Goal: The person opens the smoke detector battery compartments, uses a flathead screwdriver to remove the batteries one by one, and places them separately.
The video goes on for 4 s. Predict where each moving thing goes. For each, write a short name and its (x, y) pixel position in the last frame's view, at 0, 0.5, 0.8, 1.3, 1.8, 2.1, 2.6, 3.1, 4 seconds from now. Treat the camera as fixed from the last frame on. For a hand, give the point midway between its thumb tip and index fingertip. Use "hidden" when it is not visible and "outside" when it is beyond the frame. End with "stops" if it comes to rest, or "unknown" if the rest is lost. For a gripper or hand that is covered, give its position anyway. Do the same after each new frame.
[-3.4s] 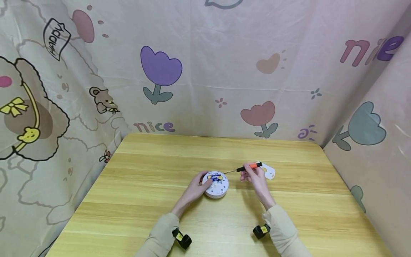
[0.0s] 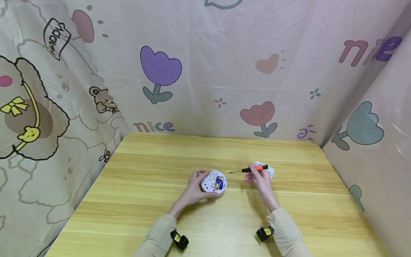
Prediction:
black and orange screwdriver: (250, 170) (250, 171) (249, 172) (248, 174) (247, 175) (245, 176) (239, 178) (236, 179) (233, 179)
right hand: (246, 167) (246, 169) (245, 171) (244, 173) (243, 174) (239, 176) (233, 179) (228, 180) (226, 181)

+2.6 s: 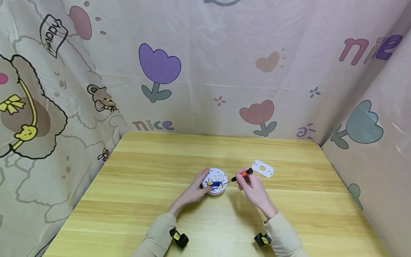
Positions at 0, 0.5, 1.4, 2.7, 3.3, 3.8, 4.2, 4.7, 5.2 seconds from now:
black and orange screwdriver: (239, 177) (235, 178) (233, 178) (242, 177) (243, 176) (243, 177) (245, 176) (249, 177) (245, 183)
right hand: (232, 178) (228, 179) (226, 180) (238, 176) (239, 176) (239, 175) (241, 175) (244, 178) (241, 186)

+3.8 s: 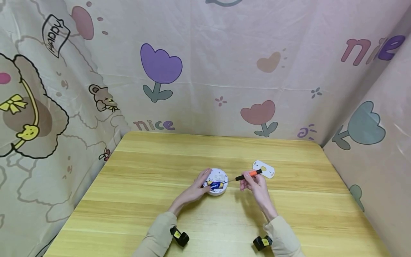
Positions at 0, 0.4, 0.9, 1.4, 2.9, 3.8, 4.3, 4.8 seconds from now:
right hand: (240, 176) (242, 175) (245, 178) (242, 187) (236, 187) (222, 188) (219, 188) (219, 189)

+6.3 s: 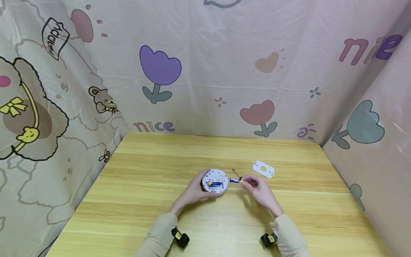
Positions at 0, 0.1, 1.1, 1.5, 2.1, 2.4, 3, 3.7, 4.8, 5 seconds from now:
blue and gold battery: (236, 181) (238, 179) (250, 176) (252, 178) (250, 177) (249, 176) (249, 176) (248, 177) hidden hidden
right hand: (238, 184) (240, 183) (252, 181) (253, 182) (251, 182) (250, 183) (250, 184) (250, 183) (232, 184) (228, 185)

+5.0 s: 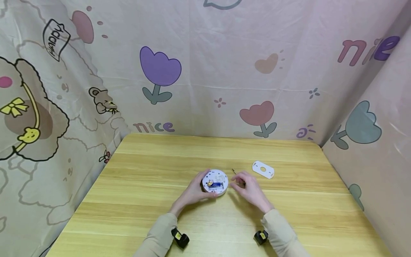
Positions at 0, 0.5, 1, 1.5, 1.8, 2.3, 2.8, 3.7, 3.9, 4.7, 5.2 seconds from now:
blue and gold battery: (215, 184) (215, 184) (215, 184) (215, 184) (215, 184) (215, 184) (216, 181) (236, 174) (241, 172) (254, 173) (254, 174)
right hand: (227, 185) (219, 187) (214, 188) (212, 188) (211, 188) (211, 189) (212, 186) (233, 178) (238, 176) (254, 176) (254, 177)

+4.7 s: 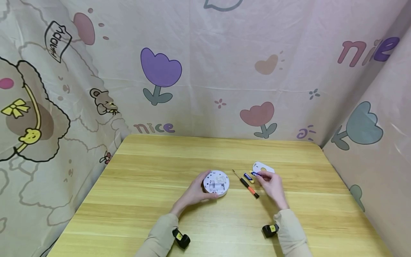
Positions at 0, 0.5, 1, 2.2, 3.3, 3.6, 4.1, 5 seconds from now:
right hand: (254, 177) (255, 178) (254, 180) (260, 173) stops

